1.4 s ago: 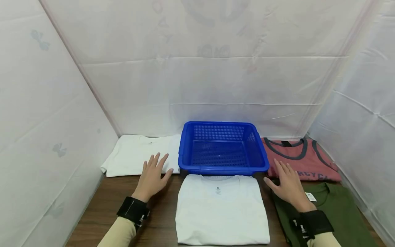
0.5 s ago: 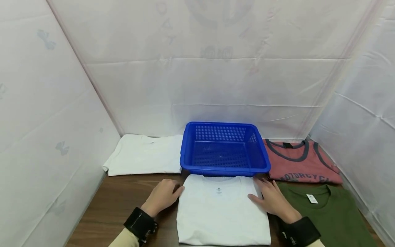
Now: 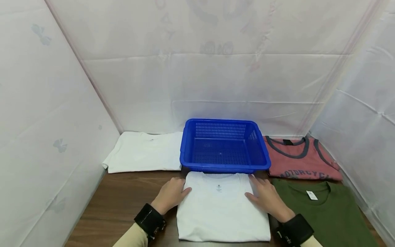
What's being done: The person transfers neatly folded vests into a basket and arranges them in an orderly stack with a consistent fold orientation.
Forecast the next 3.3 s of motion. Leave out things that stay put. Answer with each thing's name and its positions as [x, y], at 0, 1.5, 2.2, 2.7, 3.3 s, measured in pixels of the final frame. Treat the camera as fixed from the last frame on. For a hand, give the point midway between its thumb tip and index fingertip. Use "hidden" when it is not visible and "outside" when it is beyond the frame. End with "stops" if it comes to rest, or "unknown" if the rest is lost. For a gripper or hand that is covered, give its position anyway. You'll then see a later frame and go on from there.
right hand: [243, 185] [244, 188] [249, 195] [254, 196] [261, 197]

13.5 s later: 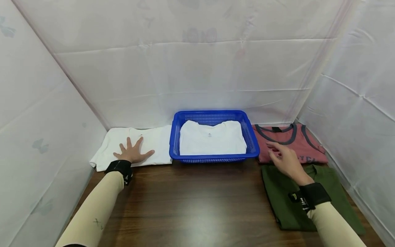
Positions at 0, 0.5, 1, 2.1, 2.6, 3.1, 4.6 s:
folded white T-shirt: [133, 147] [134, 146] [134, 149] [132, 168] [130, 178] [129, 189] [135, 194]
left hand: [142, 145] [142, 146] [142, 150] [140, 168] unknown
right hand: [265, 148] [265, 150] [262, 152] [259, 152] [260, 152] [261, 153] [259, 165]

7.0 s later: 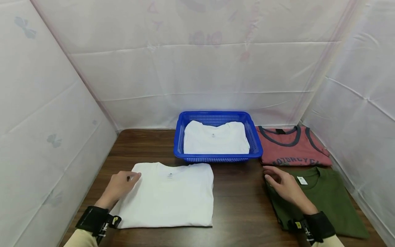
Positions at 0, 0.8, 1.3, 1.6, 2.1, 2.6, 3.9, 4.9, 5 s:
folded white T-shirt: [169, 195] [189, 196] [201, 196] [208, 197] [216, 198] [216, 198] stops
left hand: [133, 176] [150, 176] [160, 177] [166, 178] [173, 178] [174, 178] [184, 179] [185, 186] [185, 187]
right hand: [260, 172] [257, 174] [254, 176] [253, 177] [250, 177] [245, 177] [239, 179] [243, 184] [244, 186]

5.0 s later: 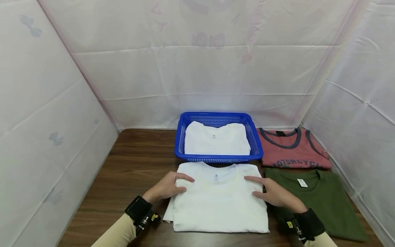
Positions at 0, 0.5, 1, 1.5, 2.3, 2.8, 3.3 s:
folded white T-shirt: [219, 198] [219, 197] [219, 196] [219, 184] [219, 163] [220, 147] [218, 137]
left hand: [185, 187] [184, 187] [182, 186] [179, 178] [176, 161] [178, 146] [177, 134]
right hand: [244, 186] [248, 190] [251, 190] [253, 180] [254, 159] [255, 144] [253, 132]

